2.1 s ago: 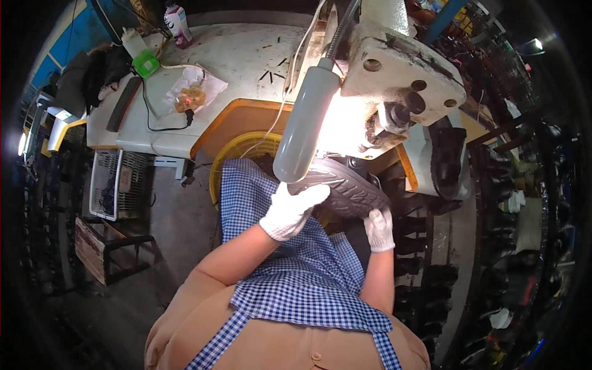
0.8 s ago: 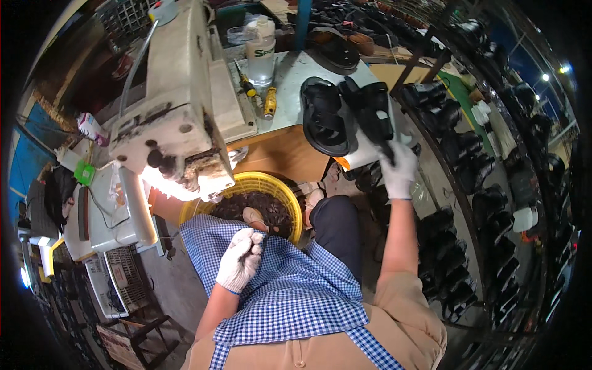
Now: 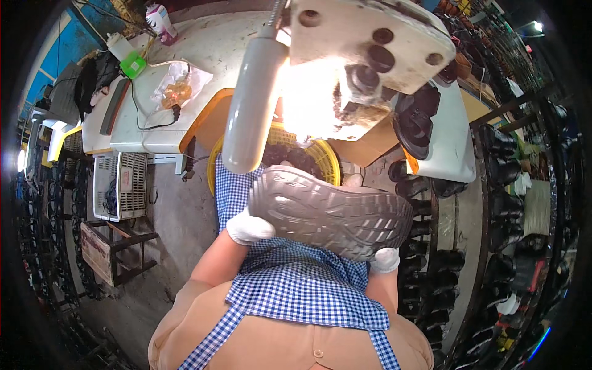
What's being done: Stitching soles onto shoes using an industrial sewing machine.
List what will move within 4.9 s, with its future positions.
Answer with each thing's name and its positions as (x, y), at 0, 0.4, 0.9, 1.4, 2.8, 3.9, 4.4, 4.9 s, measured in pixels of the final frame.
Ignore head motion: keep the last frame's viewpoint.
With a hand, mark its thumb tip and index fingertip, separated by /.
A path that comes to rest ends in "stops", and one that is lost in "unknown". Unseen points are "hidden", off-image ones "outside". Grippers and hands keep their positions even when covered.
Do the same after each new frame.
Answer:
black sandal: (330, 213) (374, 182) (328, 184) (264, 174) (307, 169) (288, 172) (311, 163) (349, 180)
left hand: (271, 229)/(305, 174) (325, 211)/(349, 163) (258, 164)/(278, 145) (201, 196)/(218, 152) (289, 167)/(287, 139) (200, 153)/(216, 140) (293, 184)/(288, 136) (307, 176)/(303, 154)
right hand: (381, 230)/(374, 194) (418, 219)/(420, 180) (368, 210)/(383, 166) (284, 204)/(280, 155) (315, 177)/(316, 139) (288, 194)/(295, 155) (303, 192)/(303, 159) (398, 188)/(398, 177)

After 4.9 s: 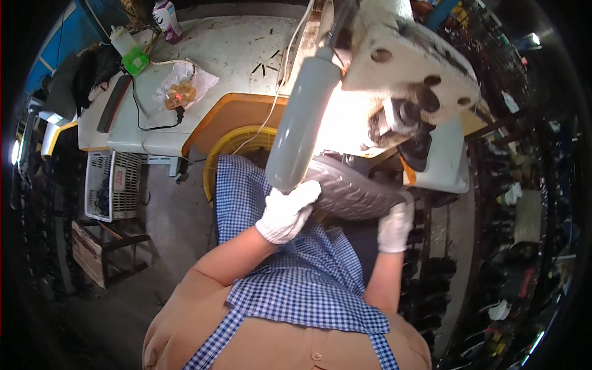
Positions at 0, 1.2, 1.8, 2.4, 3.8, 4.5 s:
black sandal: (417, 146) (417, 146) (408, 219) (441, 217) hidden hidden
black sandal: (350, 190) (447, 148) (419, 233) (442, 241) hidden hidden
black sandal: hidden hidden (447, 270) (447, 270) (457, 185) (360, 230)
black sandal: hidden hidden (440, 289) (440, 289) (472, 198) (445, 152)
left hand: (314, 186)/(308, 164) (291, 219)/(302, 220) (296, 217)/(303, 215) (314, 228)/(317, 223) (311, 238)/(317, 233) (291, 199)/(306, 186)
right hand: (397, 199)/(396, 188) (421, 158)/(427, 168) (391, 249)/(392, 254) (428, 232)/(430, 234) (423, 204)/(436, 202) (367, 228)/(370, 215)

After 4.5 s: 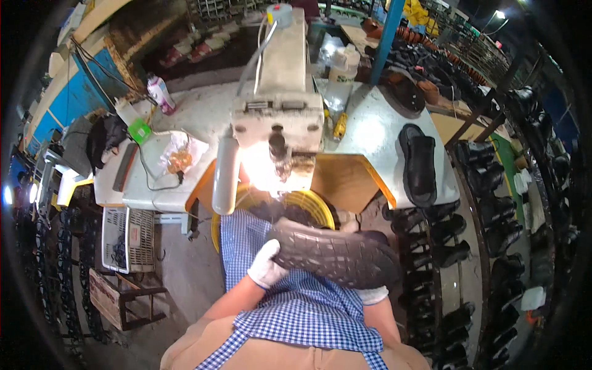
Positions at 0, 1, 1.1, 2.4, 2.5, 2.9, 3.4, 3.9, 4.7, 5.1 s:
black sandal: (333, 254) (333, 218) (329, 220) (267, 220) (261, 223) (265, 231) (278, 236) (299, 221) (305, 216) (278, 219)
left hand: (278, 238)/(293, 227) (300, 248)/(315, 199) (291, 249)/(309, 200) (219, 234)/(236, 209) (216, 245)/(230, 214) (209, 227)/(227, 211) (262, 219)/(269, 205) (287, 216)/(272, 191) (235, 211)/(237, 199) (212, 196)/(218, 187)
right hand: (352, 255)/(355, 243) (393, 244)/(384, 215) (391, 249)/(385, 217) (313, 243)/(318, 208) (298, 241)/(303, 204) (282, 238)/(272, 207) (292, 232)/(313, 204) (302, 216)/(299, 193) (371, 222)/(354, 182) (280, 241)/(282, 208)

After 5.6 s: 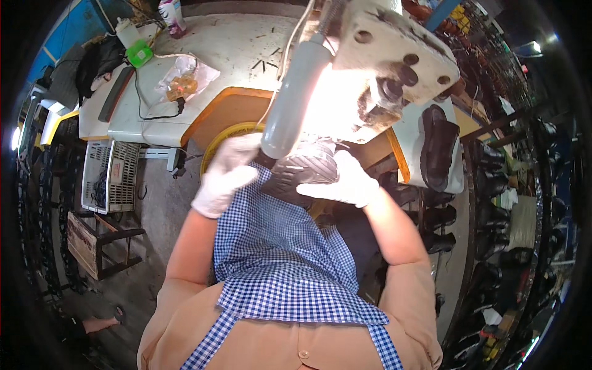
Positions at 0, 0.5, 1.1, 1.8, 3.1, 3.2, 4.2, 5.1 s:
black sandal: (303, 169) (333, 173) (396, 189) (413, 137) stops
black sandal: (438, 147) (438, 147) (438, 147) (456, 177) (363, 189) (362, 187) (260, 177) (316, 189)
left hand: (252, 169)/(257, 136) (313, 178)/(309, 151) (279, 189)/(285, 178) (300, 202)/(307, 197) (317, 206)/(337, 158) (313, 205)/(333, 156) (193, 199)/(211, 164) (296, 168)/(295, 148)
right hand: (301, 192)/(303, 159) (365, 194)/(374, 168) (424, 219)/(431, 206) (461, 206)/(471, 203) (395, 225)/(409, 190) (393, 227)/(410, 190) (281, 203)/(275, 159) (332, 194)/(339, 177)

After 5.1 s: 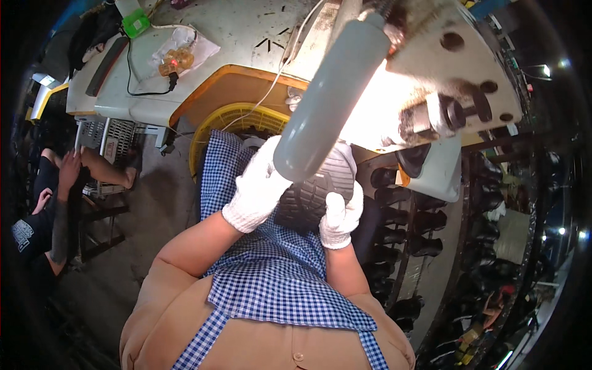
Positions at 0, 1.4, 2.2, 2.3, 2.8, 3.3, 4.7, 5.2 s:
black sandal: (413, 159) (413, 159) (413, 159) (413, 159) (413, 159) (413, 159) (404, 271) (412, 266)
black sandal: (314, 188) (306, 172) (315, 161) (322, 162) (365, 194) (445, 250) (462, 313) (463, 307)
left hand: (296, 164)/(296, 141) (213, 132)/(228, 121) (318, 180)/(310, 137) (318, 178)/(310, 138) (283, 160)/(308, 151) (299, 169)/(312, 164) (293, 171)/(310, 158) (397, 283)/(407, 278)
right hand: (330, 194)/(338, 175) (318, 189)/(326, 154) (318, 186)/(328, 142) (336, 182)/(358, 141) (425, 212)/(421, 192) (384, 253)/(381, 242) (385, 286)/(382, 291) (399, 281)/(398, 284)

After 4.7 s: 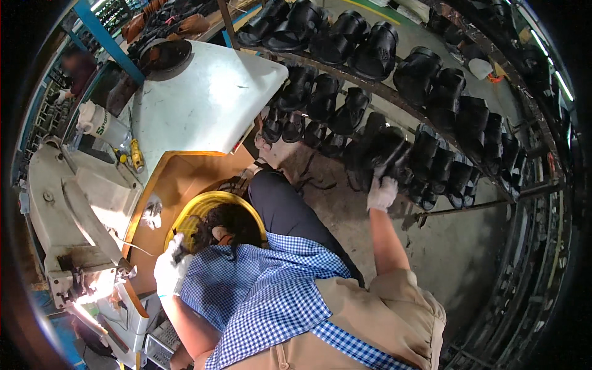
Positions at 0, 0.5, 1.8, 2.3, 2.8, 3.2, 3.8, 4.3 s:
black sandal: (366, 148) (374, 127) (374, 127) (374, 127) hidden hidden hidden hidden
black sandal: (390, 155) (409, 120) (276, 133) (276, 133) hidden hidden hidden hidden
black sandal: hidden hidden hidden (366, 237) (255, 119) (195, 138) (217, 268) (196, 245)
black sandal: hidden hidden hidden (371, 217) (261, 82) (201, 100) (197, 107) (197, 107)
left hand: (187, 258)/(182, 240) (255, 258)/(261, 240) outside outside (212, 290)/(219, 283) (210, 289)/(218, 281) (176, 285)/(182, 265) (188, 299)/(172, 255)
right hand: (375, 175)/(381, 179) (385, 149)/(390, 150) (420, 167)/(433, 163) (374, 218)/(378, 214) (274, 140)/(280, 121) (211, 143)/(204, 126) (270, 281)/(239, 241) (243, 213)/(224, 203)

